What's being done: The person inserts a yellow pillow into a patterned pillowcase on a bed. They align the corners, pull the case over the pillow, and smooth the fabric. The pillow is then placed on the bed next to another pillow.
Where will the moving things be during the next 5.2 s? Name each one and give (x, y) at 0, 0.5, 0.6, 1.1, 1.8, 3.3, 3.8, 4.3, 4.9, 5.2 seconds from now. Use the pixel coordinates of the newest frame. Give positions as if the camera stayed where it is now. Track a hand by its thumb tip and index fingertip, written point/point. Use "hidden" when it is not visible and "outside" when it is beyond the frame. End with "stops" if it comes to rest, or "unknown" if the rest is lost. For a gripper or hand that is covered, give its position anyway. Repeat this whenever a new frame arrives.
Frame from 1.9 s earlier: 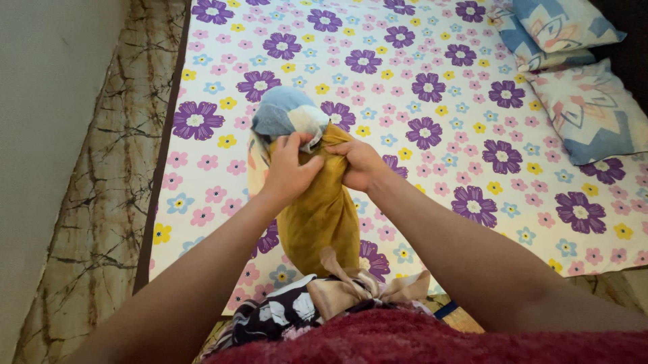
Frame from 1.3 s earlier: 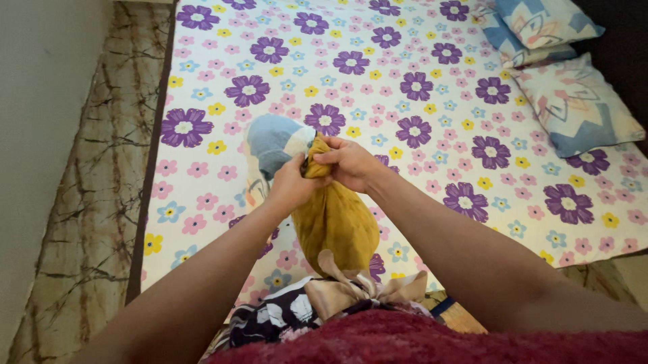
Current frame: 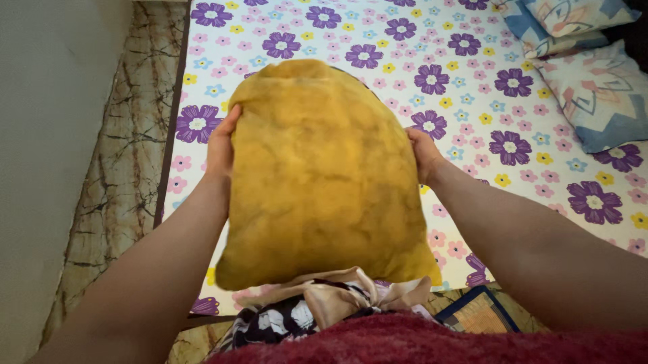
yellow pillow: (324, 177) (302, 198) (302, 202) (306, 207) (325, 213) (319, 241) (314, 265) (325, 237) (344, 228) (349, 216)
blue and peach patterned pillowcase: (258, 73) (310, 104) (309, 108) (312, 120) (312, 125) (336, 174) (332, 213) (346, 189) (361, 182) (346, 204)
left hand: (240, 107)/(268, 101) (230, 152)/(257, 148) (235, 157)/(261, 155) (244, 170)/(275, 167) (276, 167)/(290, 162) (282, 194)/(288, 192) (274, 252)/(280, 249) (283, 220)/(295, 235) (315, 192)/(332, 206) (319, 185)/(338, 199)
right hand: (398, 135)/(378, 142) (372, 159)/(363, 143) (371, 161)/(363, 147) (375, 168)/(369, 161) (386, 165)/(368, 174) (388, 213)/(383, 224) (374, 265)/(368, 274) (386, 229)/(371, 234) (381, 221)/(364, 214) (391, 206)/(373, 207)

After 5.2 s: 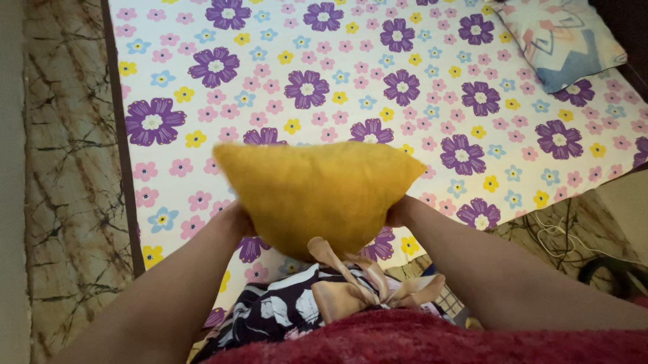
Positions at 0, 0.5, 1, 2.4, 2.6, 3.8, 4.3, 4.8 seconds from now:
yellow pillow: (316, 197) (338, 162) (343, 167) (340, 159) (335, 148) (332, 161) (330, 164) (336, 165)
blue and peach patterned pillowcase: (311, 187) (293, 231) (292, 232) (317, 226) (316, 217) (308, 229) stops
left hand: (280, 172)/(302, 182) (288, 134)/(316, 156) (296, 155)/(311, 170) (274, 167)/(282, 164) (270, 149)/(284, 149) (260, 173)/(272, 168) (272, 152)/(277, 164) (264, 142)/(283, 149)
right hand: (355, 179)/(338, 183) (384, 164)/(362, 170) (387, 167)/(369, 172) (404, 168)/(387, 164) (395, 160)/(381, 154) (393, 148)/(379, 150) (391, 147)/(375, 149) (393, 145)/(379, 153)

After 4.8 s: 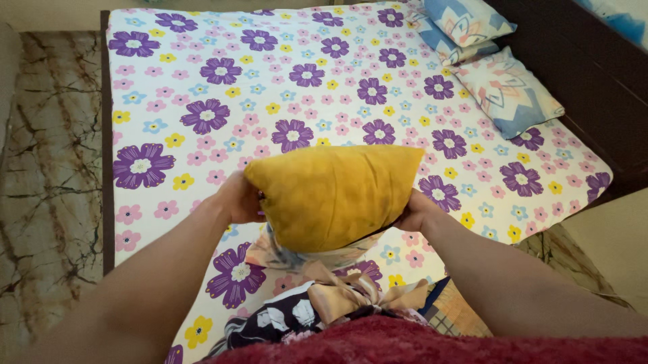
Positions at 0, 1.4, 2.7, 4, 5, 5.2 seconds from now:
yellow pillow: (334, 196) (328, 230) (319, 215) (282, 146) (283, 159) (281, 173)
blue and peach patterned pillowcase: (309, 257) (287, 195) (297, 257) (273, 214) (279, 222) (278, 221)
left hand: (268, 171)/(285, 179) (274, 199)/(274, 196) (276, 181)/(284, 198) (209, 115)/(199, 120) (198, 146)/(204, 141) (197, 169)/(199, 165)
right hand: (388, 180)/(375, 188) (386, 197)/(376, 205) (378, 187)/(378, 191) (353, 129)/(344, 128) (342, 132)/(340, 138) (343, 147)/(346, 149)

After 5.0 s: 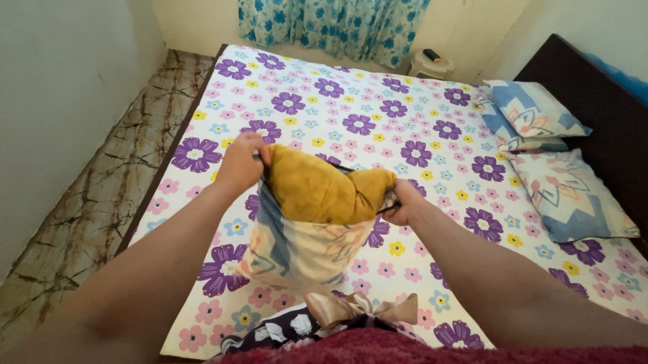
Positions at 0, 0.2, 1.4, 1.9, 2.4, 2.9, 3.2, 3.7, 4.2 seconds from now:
yellow pillow: (324, 192) (319, 205) (318, 226) (327, 218) (323, 215) (322, 227) (320, 194) (314, 168) hidden
blue and peach patterned pillowcase: (304, 248) (304, 247) (299, 258) (309, 259) (312, 255) (318, 260) (316, 244) (309, 191) (299, 223)
left hand: (257, 162)/(263, 159) (250, 181)/(253, 178) (270, 208)/(271, 209) (268, 230)/(257, 212) (271, 208)/(271, 212) (269, 237)/(264, 229) (264, 202)/(269, 183) (249, 161)/(244, 154) (243, 270)/(243, 258)
right hand: (386, 183)/(382, 188) (383, 197)/(385, 200) (347, 249)/(350, 225) (397, 212)/(390, 209) (397, 218)/(389, 211) (393, 233)/(400, 231) (382, 207)/(381, 203) (383, 182)/(382, 173) (377, 258)/(376, 254)

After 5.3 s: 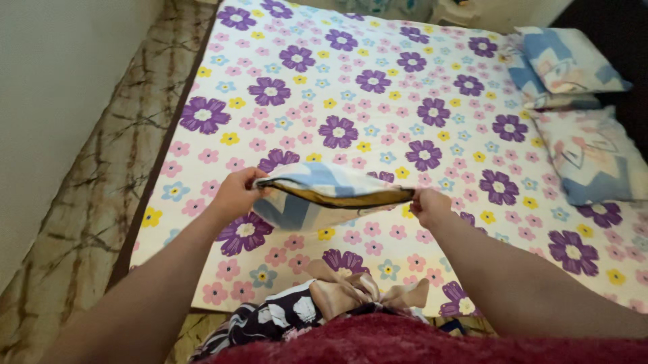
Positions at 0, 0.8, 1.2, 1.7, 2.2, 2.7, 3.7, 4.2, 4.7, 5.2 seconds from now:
yellow pillow: (334, 199) (339, 199) (344, 202) (366, 218) (356, 222) (361, 232) (357, 239) (359, 242) (366, 247) (367, 245)
blue and peach patterned pillowcase: (319, 202) (322, 199) (326, 201) (331, 195) (326, 200) (313, 208) (301, 207) (305, 207) (303, 213) (304, 213)
left hand: (269, 192)/(268, 182) (275, 177)/(268, 175) (276, 191)/(273, 188) (286, 197)/(285, 193) (294, 190)/(293, 190) (303, 193)/(302, 193) (312, 199)/(311, 199) (313, 201)/(313, 199) (318, 207)/(316, 205) (319, 203)/(315, 200)
right hand: (415, 196)/(420, 194) (415, 207)/(417, 206) (419, 205)/(420, 207) (422, 209)/(424, 213) (416, 208)/(416, 209) (336, 189)/(335, 188) (320, 192)/(319, 197) (320, 192)/(321, 199) (324, 195)/(324, 204) (322, 191)/(325, 195)

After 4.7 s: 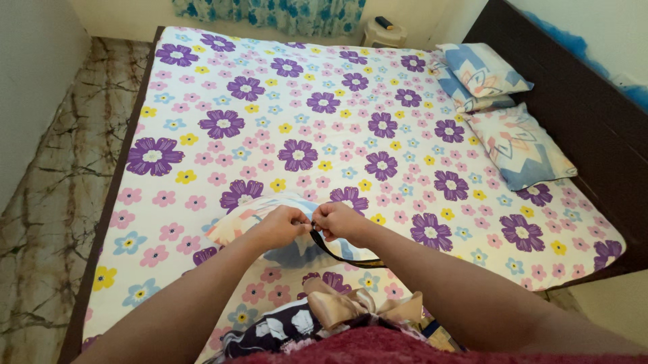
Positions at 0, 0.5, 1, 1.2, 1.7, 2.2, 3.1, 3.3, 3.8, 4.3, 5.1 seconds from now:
yellow pillow: (362, 263) (364, 261) (366, 266) (366, 268) (370, 268) (368, 270) (362, 258) (362, 260) hidden hidden (355, 191)
blue and peach patterned pillowcase: (294, 238) (295, 237) (295, 239) (295, 240) (299, 241) (301, 241) (298, 237) (298, 239) (304, 233) (301, 229) (293, 215)
left hand: (308, 229)/(305, 228) (309, 226)/(303, 223) (314, 235)/(307, 230) (314, 234)/(306, 230) (312, 241)/(307, 234) (307, 241)/(304, 231) (313, 226)/(306, 219) (315, 228)/(307, 223) (306, 213)/(298, 210) (289, 204)/(281, 199) (306, 243)/(284, 208)
right hand: (313, 216)/(314, 225) (312, 213)/(314, 217) (316, 221)/(320, 225) (315, 221)/(318, 226) (317, 228)/(317, 234) (315, 222)/(317, 230) (321, 228)/(315, 221) (322, 228)/(318, 219) (353, 227)/(354, 221) (357, 214)/(358, 209) (314, 212)/(314, 204)

